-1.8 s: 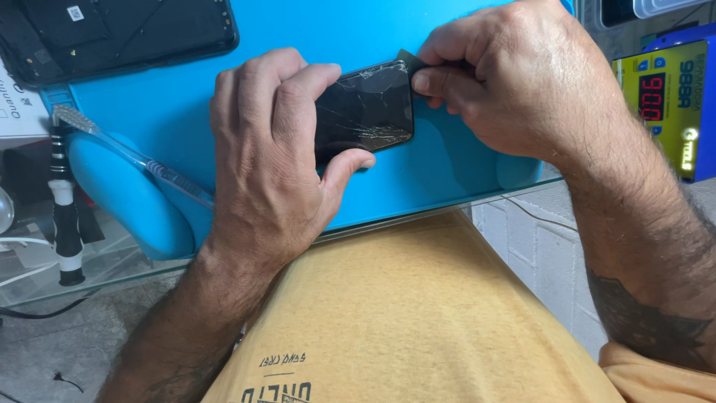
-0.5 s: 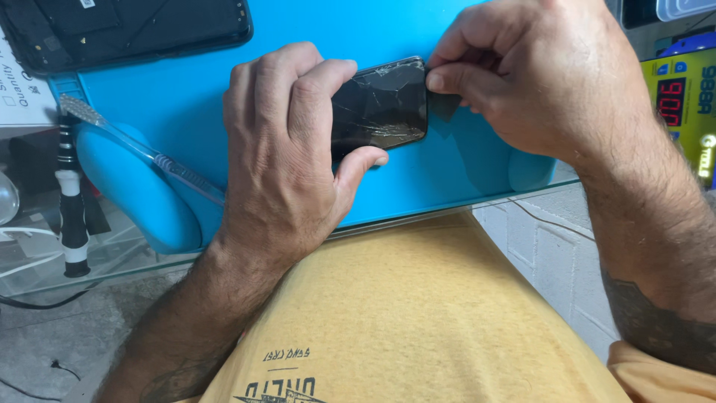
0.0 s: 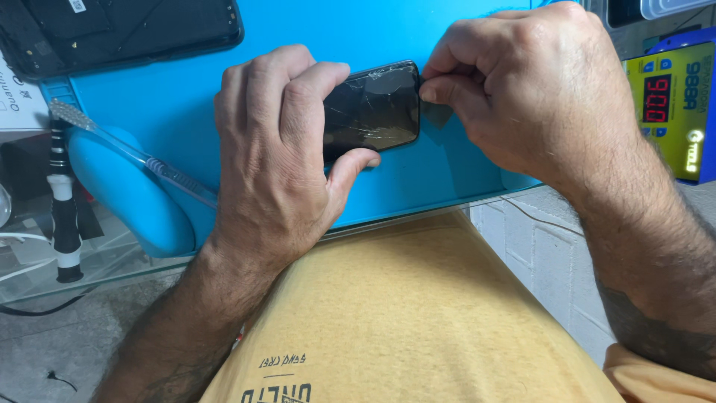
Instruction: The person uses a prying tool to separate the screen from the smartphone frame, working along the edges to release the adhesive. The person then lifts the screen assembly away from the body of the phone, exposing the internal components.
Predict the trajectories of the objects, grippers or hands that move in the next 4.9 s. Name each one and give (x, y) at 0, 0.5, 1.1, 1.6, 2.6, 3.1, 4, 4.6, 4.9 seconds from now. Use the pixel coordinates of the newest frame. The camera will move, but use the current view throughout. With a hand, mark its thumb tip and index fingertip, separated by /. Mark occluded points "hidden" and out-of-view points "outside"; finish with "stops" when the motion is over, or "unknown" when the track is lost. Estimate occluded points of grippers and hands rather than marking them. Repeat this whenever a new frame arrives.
thin metal prying tool: (436, 105) (430, 101) (427, 84) (425, 85) (413, 72) (407, 70) (407, 70) hidden hidden
left hand: (388, 159)/(339, 74) (388, 164)/(345, 67) (387, 162)/(344, 68) (389, 164)/(348, 70) (384, 157)/(340, 79) (372, 156)/(332, 65) stops
right hand: (436, 86)/(444, 77) (422, 81)/(425, 72) (418, 97)/(429, 80) (420, 94)/(430, 82) (419, 88)/(426, 79) (410, 83)/(419, 73) (410, 86)/(417, 76) (419, 78)/(420, 74) (409, 82)/(418, 72)

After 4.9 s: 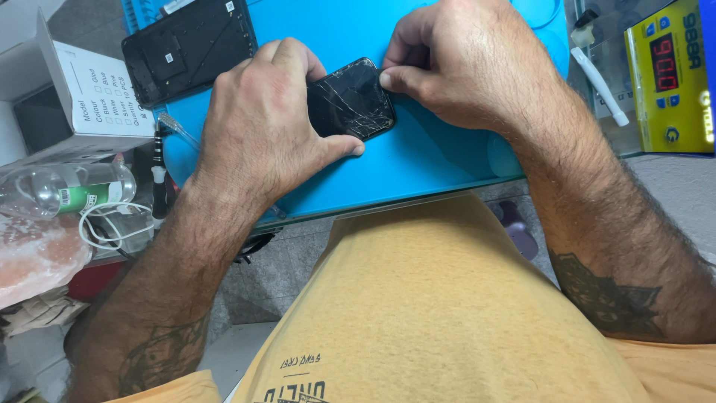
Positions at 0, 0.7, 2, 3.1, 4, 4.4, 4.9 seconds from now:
cracked phone screen: (339, 105) (339, 107) (338, 106) (337, 109) (331, 118) (333, 114) (327, 115)
smartphone body frame: (339, 107) (339, 109) (338, 108) (337, 111) (332, 120) (333, 116) (327, 116)
left hand: (363, 151)/(312, 76) (365, 153)/(310, 80) (364, 150)/(309, 77) (357, 147)/(312, 90) (361, 155)/(307, 92) (363, 151)/(306, 91) (354, 147)/(299, 92)
right hand: (387, 81)/(397, 71) (400, 89)/(404, 81) (397, 87)/(402, 83) (399, 88)/(401, 97) (402, 112)/(405, 116) (402, 110)/(408, 106) (393, 98)/(402, 119)

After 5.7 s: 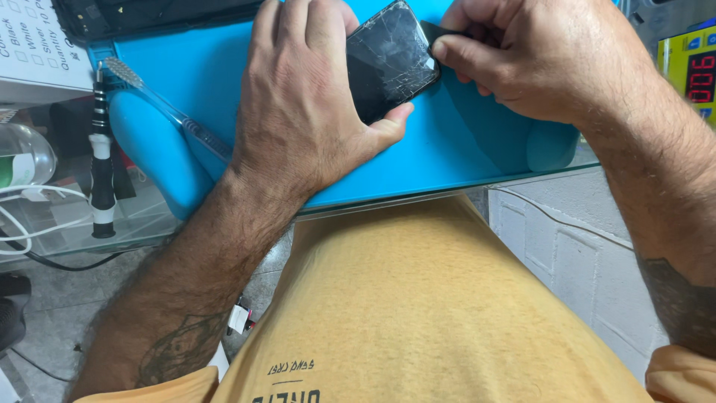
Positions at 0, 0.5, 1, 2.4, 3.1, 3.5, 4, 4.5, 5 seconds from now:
cracked phone screen: (378, 69) (379, 67) (382, 68) (386, 64) (388, 66) (387, 66) (385, 66) (386, 59) (393, 64)
smartphone body frame: (378, 72) (379, 69) (382, 71) (386, 66) (388, 68) (387, 69) (384, 68) (386, 61) (393, 67)
thin metal prying tool: (436, 37) (443, 38) (449, 41) (444, 36) (449, 36) (446, 38) (453, 43) (454, 60) outside
left hand: (407, 104)/(348, 38) (411, 106)/(350, 34) (413, 108)/(354, 36) (408, 104)/(357, 32) (410, 103)/(356, 33) (412, 101)/(355, 34) (411, 102)/(356, 32) (411, 94)/(351, 24) (425, 134)/(384, 29)
right hand: (442, 47)/(455, 67) (448, 51)/(466, 76) (449, 54)/(461, 76) (445, 42)/(463, 72) (449, 44)/(463, 75) (455, 49)/(470, 82) (458, 58)/(473, 63) (455, 73)/(471, 104) (490, 5)/(498, 14)

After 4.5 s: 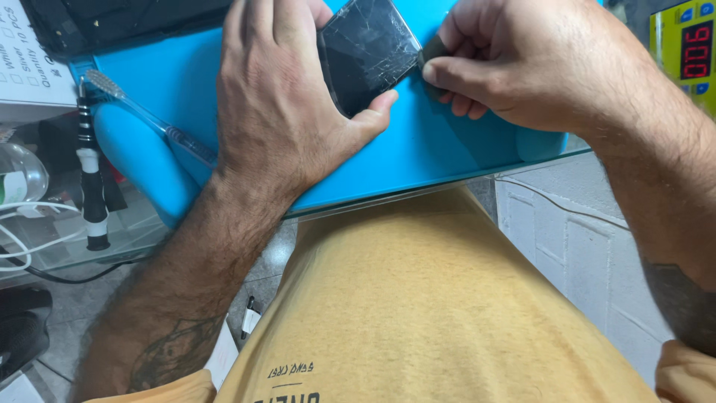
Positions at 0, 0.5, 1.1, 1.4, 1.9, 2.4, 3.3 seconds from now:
cracked phone screen: (360, 56) (365, 61) (362, 90) (339, 100) (356, 96) (365, 90) (358, 92)
smartphone body frame: (360, 58) (366, 64) (362, 92) (340, 101) (356, 98) (365, 91) (359, 94)
thin metal prying tool: (433, 53) outside outside stops
left hand: (390, 90)/(320, 23) (406, 130)/(351, 25) (365, 139)/(327, 37) (336, 141)/(298, 60) (308, 124)/(304, 87) (323, 110)/(316, 68) (307, 119)/(307, 69)
right hand: (433, 65)/(452, 96) outside/(470, 2) (379, 106)/(369, 26) (376, 146)/(350, 37) (391, 140)/(362, 38) (397, 138)/(372, 33) (395, 135)/(368, 28)

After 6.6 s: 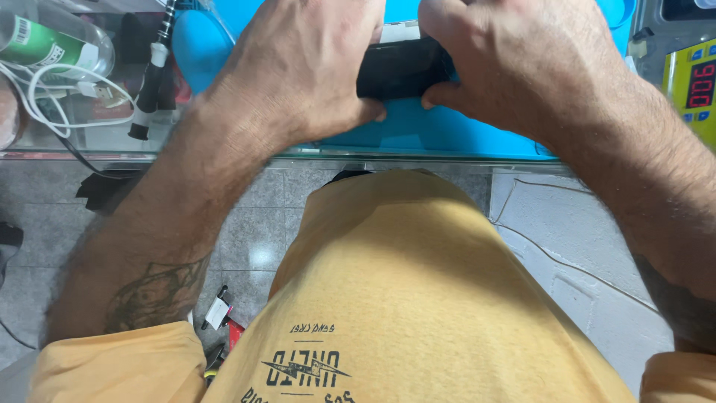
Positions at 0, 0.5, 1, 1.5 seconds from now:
cracked phone screen: (403, 69) (397, 115) (401, 131) (403, 142)
smartphone body frame: (401, 36) (399, 57) stops
left hand: (379, 104)/(357, 43) (377, 137)/outside (317, 127)/(372, 19) (320, 140)/(368, 20)
right hand: (437, 96)/(466, 37) (449, 81)/(449, 104) (443, 113)/(437, 123) (439, 138)/(431, 134)

